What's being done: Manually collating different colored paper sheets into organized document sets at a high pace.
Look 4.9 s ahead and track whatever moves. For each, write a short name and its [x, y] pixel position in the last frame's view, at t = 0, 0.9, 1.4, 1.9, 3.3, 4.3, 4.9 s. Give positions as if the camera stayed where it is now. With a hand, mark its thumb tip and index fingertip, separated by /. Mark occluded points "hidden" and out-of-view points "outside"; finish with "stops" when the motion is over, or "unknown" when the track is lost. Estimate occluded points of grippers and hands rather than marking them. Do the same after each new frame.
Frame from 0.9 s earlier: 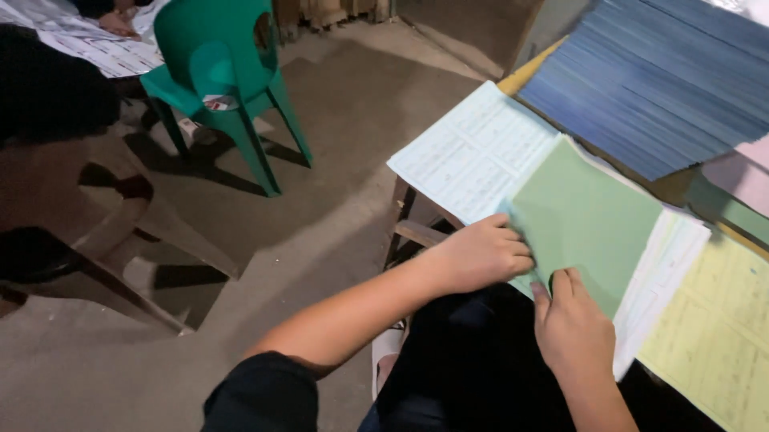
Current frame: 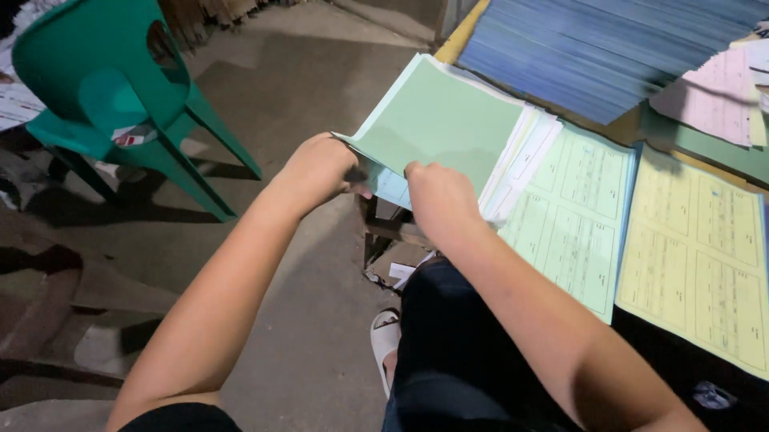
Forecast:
bundle of collated sheets with green cover: [447, 134] [450, 137] [705, 163] outside outside outside [729, 250]
yellow printed sheet: [697, 252] [697, 252] [697, 252] [697, 252] [697, 252] [663, 242] hidden
left hand: [357, 193]/[356, 178] [358, 176]/[356, 167] [666, 294]/[650, 247] outside outside [652, 340]/[640, 309] [645, 315]/[632, 309]
right hand: [430, 193]/[421, 188] [419, 195]/[421, 193] outside outside outside outside [710, 328]/[700, 304]

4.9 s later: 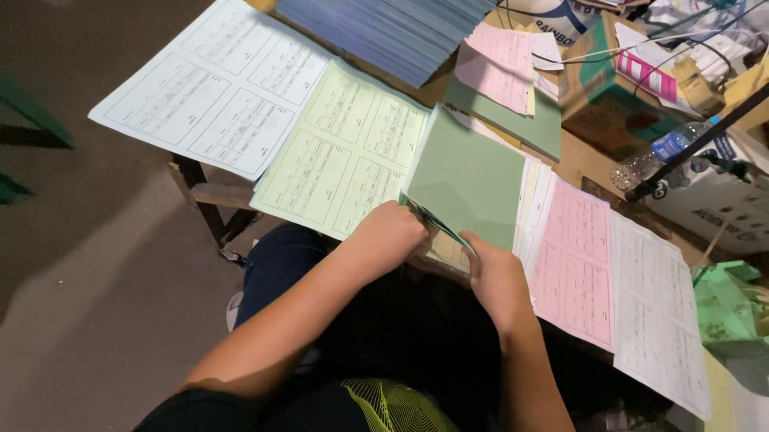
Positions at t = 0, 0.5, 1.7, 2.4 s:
bundle of collated sheets with green cover: [475, 186] [481, 188] [374, 70] [221, 71]
light blue printed sheet: [216, 86] [216, 86] [265, 91] [219, 145]
left hand: [421, 249]/[410, 245] [384, 215]/[378, 204] [170, 149]/[161, 124] [137, 109]/[129, 110]
right hand: [465, 253]/[461, 235] [497, 227]/[505, 223] [415, 83]/[413, 100] [189, 143]/[198, 132]

